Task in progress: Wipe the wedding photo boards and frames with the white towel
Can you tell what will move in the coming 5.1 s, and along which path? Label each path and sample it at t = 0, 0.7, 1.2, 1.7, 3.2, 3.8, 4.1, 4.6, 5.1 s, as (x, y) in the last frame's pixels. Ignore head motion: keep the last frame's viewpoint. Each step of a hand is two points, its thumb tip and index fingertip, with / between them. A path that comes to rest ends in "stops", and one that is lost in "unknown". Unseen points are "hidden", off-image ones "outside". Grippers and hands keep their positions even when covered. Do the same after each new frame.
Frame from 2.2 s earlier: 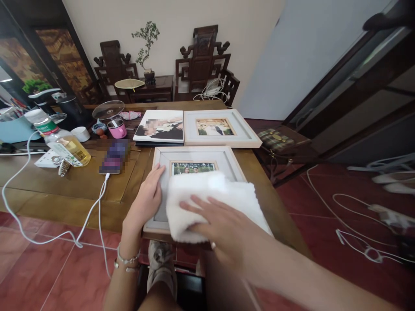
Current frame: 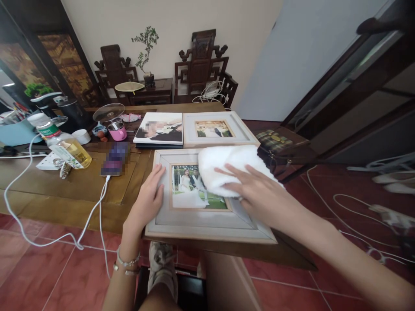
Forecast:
white towel: (235, 170) (256, 234) (244, 167) hidden (216, 162) (217, 185) (210, 151) (215, 234) (195, 164)
right hand: (248, 194)/(217, 187) (306, 275)/(254, 261) (277, 193)/(246, 184) unknown

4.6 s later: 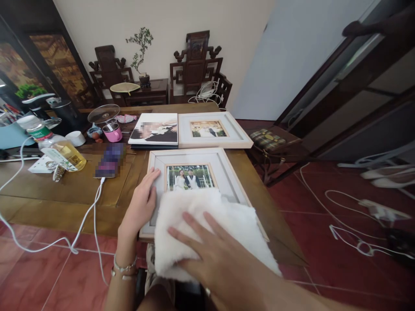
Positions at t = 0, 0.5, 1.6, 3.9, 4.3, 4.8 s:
white towel: (211, 233) (190, 165) (185, 158) (214, 202) stops
white framed garden wedding photo: (195, 186) (195, 186) (195, 186) (217, 114) (213, 119) (214, 120)
left hand: (155, 186)/(162, 171) (153, 181)/(155, 166) (155, 187)/(165, 179) (190, 116)/(185, 117) (188, 121)/(183, 119) (185, 124)/(180, 120)
right hand: (203, 278)/(170, 262) (183, 186)/(165, 181) (183, 176)/(161, 171) (250, 124)/(252, 124) unknown

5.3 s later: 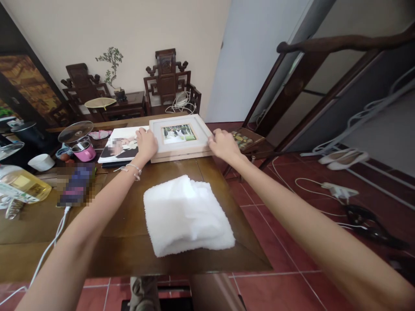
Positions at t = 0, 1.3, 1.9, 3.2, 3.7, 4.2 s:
white towel: (186, 216) (188, 217) (188, 222) (198, 224) (199, 220) (195, 219)
right hand: (208, 141)/(210, 138) (222, 209)/(224, 209) (216, 194)/(218, 198) (233, 253)/(233, 237) (225, 224)/(226, 197) (199, 206)/(201, 186)

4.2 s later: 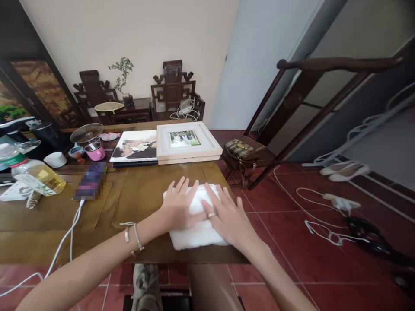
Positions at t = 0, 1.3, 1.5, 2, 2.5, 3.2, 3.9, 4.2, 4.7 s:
white towel: (198, 216) (203, 230) (203, 216) (202, 206) (200, 195) (198, 189) (189, 178) (186, 200) (193, 179)
white wedding portrait photo board: (136, 145) hidden hidden (133, 220) (149, 220) (167, 200) stops
right hand: (204, 202)/(206, 185) (222, 250)/(199, 229) (208, 234)/(200, 240) unknown

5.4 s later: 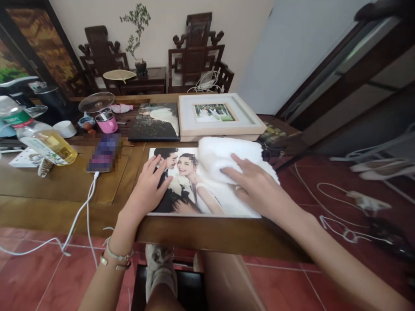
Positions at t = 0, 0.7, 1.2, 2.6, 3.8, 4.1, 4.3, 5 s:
white towel: (235, 162) (233, 162) (239, 201) (220, 151) (238, 193) (241, 213) (228, 167) (241, 219)
right hand: (245, 182)/(220, 170) (243, 181)/(222, 172) (267, 235)/(236, 235) (231, 168)/(209, 160) (258, 224)/(225, 218) (268, 251)/(243, 254) (238, 188)/(215, 180) (260, 259)/(253, 275)

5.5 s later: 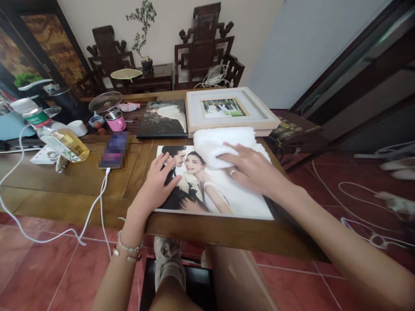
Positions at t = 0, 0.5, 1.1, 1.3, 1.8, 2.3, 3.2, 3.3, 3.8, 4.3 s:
white towel: (228, 149) (248, 215) (233, 164) (245, 212) (226, 145) (245, 223) (230, 217) (227, 225) (213, 147) (220, 207)
left hand: (179, 177)/(180, 160) (179, 176)/(179, 160) (178, 176)/(178, 160) (178, 176)/(179, 160) (178, 176)/(179, 160) (178, 176)/(180, 160) (174, 172)/(174, 159) (174, 172)/(175, 159) (170, 171)/(175, 158) (168, 172)/(174, 159)
right hand: (235, 166)/(214, 160) (269, 259)/(251, 264) (238, 187)/(217, 181) (262, 255)/(242, 256) (232, 160)/(213, 153) (264, 268)/(251, 275) (235, 252)/(222, 260) (237, 259)/(226, 270) (212, 164)/(195, 157) (236, 247)/(213, 243)

